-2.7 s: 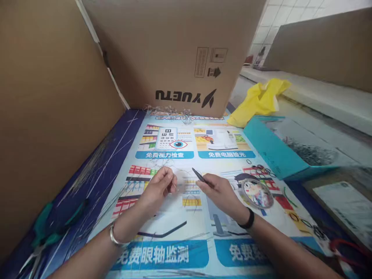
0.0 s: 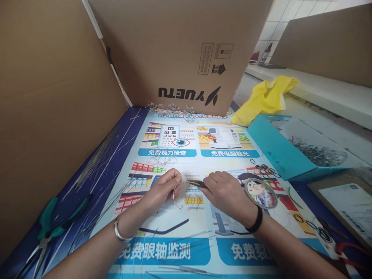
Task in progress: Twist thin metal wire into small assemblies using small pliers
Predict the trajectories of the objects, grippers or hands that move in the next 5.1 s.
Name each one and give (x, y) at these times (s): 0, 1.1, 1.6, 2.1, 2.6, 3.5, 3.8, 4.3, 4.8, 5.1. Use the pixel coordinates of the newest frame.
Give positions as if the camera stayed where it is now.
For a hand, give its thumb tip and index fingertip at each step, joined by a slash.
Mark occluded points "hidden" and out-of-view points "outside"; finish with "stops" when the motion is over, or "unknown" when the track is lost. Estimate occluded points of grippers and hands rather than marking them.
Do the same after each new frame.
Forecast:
thin looped metal wire piece: (180, 191) (182, 191) (182, 190) (182, 191) (182, 191) (183, 191) (185, 190) (189, 191) (193, 190) (193, 190)
right hand: (200, 187)/(207, 188) (201, 187)/(208, 189) (202, 185)/(209, 187) (201, 188)/(207, 189) (202, 187)/(208, 190) (204, 188)/(210, 190) (204, 187)/(210, 190) (205, 187)/(214, 190) (208, 185)/(215, 189) (209, 185)/(216, 188)

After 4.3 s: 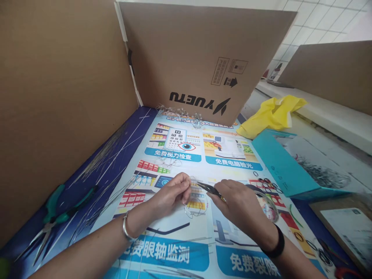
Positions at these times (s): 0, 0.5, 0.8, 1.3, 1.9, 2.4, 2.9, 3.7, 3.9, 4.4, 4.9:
small black needle-nose pliers: (212, 190) (212, 188) (212, 188) (213, 190) (215, 187) (207, 188) (205, 190) (204, 193) stops
thin looped metal wire piece: (195, 194) (198, 194) (199, 193) (197, 196) (194, 197) (191, 193) (193, 200) stops
left hand: (189, 180)/(188, 188) (190, 181)/(190, 190) (190, 182)/(190, 190) (195, 189)/(195, 187) (194, 187)/(192, 194) (189, 182)/(188, 188) (192, 187)/(188, 195) (194, 191)/(187, 199) (194, 191)/(188, 199) (193, 192)/(188, 199) (192, 193)/(189, 197)
right hand: (210, 192)/(218, 196) (213, 190)/(220, 195) (214, 191)/(220, 195) (213, 193)/(221, 197) (212, 189)/(217, 191) (206, 190)/(208, 191) (207, 191)/(211, 193) (208, 192)/(211, 196) (208, 193)/(212, 196) (207, 195)/(212, 199) (203, 196)/(209, 197)

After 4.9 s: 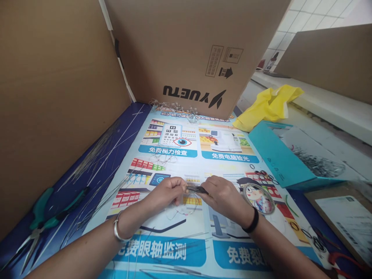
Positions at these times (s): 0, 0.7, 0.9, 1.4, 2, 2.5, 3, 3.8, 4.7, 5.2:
small black needle-nose pliers: (201, 190) (200, 188) (200, 186) (201, 190) (200, 194) (201, 195) (202, 192) (201, 189) (201, 188) (209, 179)
thin looped metal wire piece: (187, 198) (187, 199) (187, 198) (186, 202) (186, 209) (186, 209) (187, 199) (183, 194) (183, 195) (184, 186)
left hand: (187, 190)/(184, 194) (187, 189)/(184, 197) (185, 187)/(184, 193) (186, 191)/(184, 197) (186, 200)/(184, 204) (187, 199)/(185, 203) (188, 191)/(184, 198) (187, 188)/(185, 193) (188, 190)/(186, 194) (181, 175)/(181, 182)
right hand: (199, 192)/(205, 193) (199, 190)/(201, 190) (200, 191)/(200, 187) (200, 194)/(202, 190) (200, 196)/(203, 192) (201, 197)/(205, 193) (201, 193)/(207, 192) (198, 191)/(203, 190) (199, 190)/(204, 189) (200, 183)/(208, 185)

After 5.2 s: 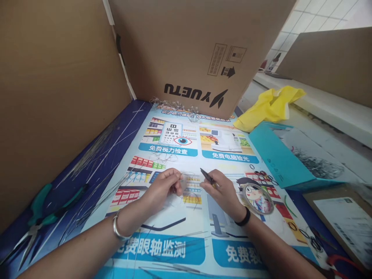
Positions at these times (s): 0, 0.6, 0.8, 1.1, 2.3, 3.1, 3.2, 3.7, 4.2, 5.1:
small black needle-nose pliers: (209, 178) (202, 186) (203, 185) (203, 186) (207, 180) (201, 183) (202, 183) (203, 182) (204, 180) (202, 183)
left hand: (181, 174)/(182, 181) (182, 175)/(182, 181) (184, 176)/(183, 182) (184, 176)/(185, 183) (179, 176)/(178, 182) (179, 173)/(179, 180) (178, 174)/(179, 179) (180, 175)/(179, 182) (183, 174)/(185, 167) (184, 177)/(185, 181)
right hand: (200, 182)/(208, 185) (193, 198)/(200, 191) (196, 197)/(202, 191) (198, 197)/(203, 190) (201, 182)/(206, 185) (198, 186)/(206, 192) (198, 186)/(206, 192) (199, 184)/(209, 192) (200, 183)/(210, 191) (197, 186)/(206, 193)

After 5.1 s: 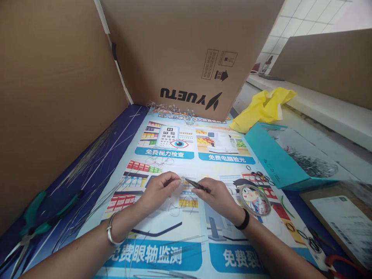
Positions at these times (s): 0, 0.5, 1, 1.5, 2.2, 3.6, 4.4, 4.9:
thin looped metal wire piece: (178, 194) (176, 193) (177, 193) (177, 194) (176, 195) (178, 195) (176, 198) (175, 201)

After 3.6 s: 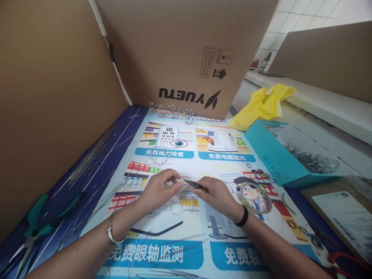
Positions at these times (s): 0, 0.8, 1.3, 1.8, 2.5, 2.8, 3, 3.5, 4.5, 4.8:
small black needle-nose pliers: (197, 186) (196, 188) (196, 192) (195, 193) (195, 193) (195, 193) (195, 193) (197, 189) (195, 193) (195, 193)
thin looped metal wire piece: (178, 195) (177, 197) (176, 200) stops
right hand: (192, 190)/(201, 195) (192, 191)/(200, 196) (192, 195)/(196, 198) (191, 198)/(193, 199) (192, 199)/(190, 196) (191, 198)/(190, 197) (192, 198)/(190, 197) (194, 196)/(197, 199) stops

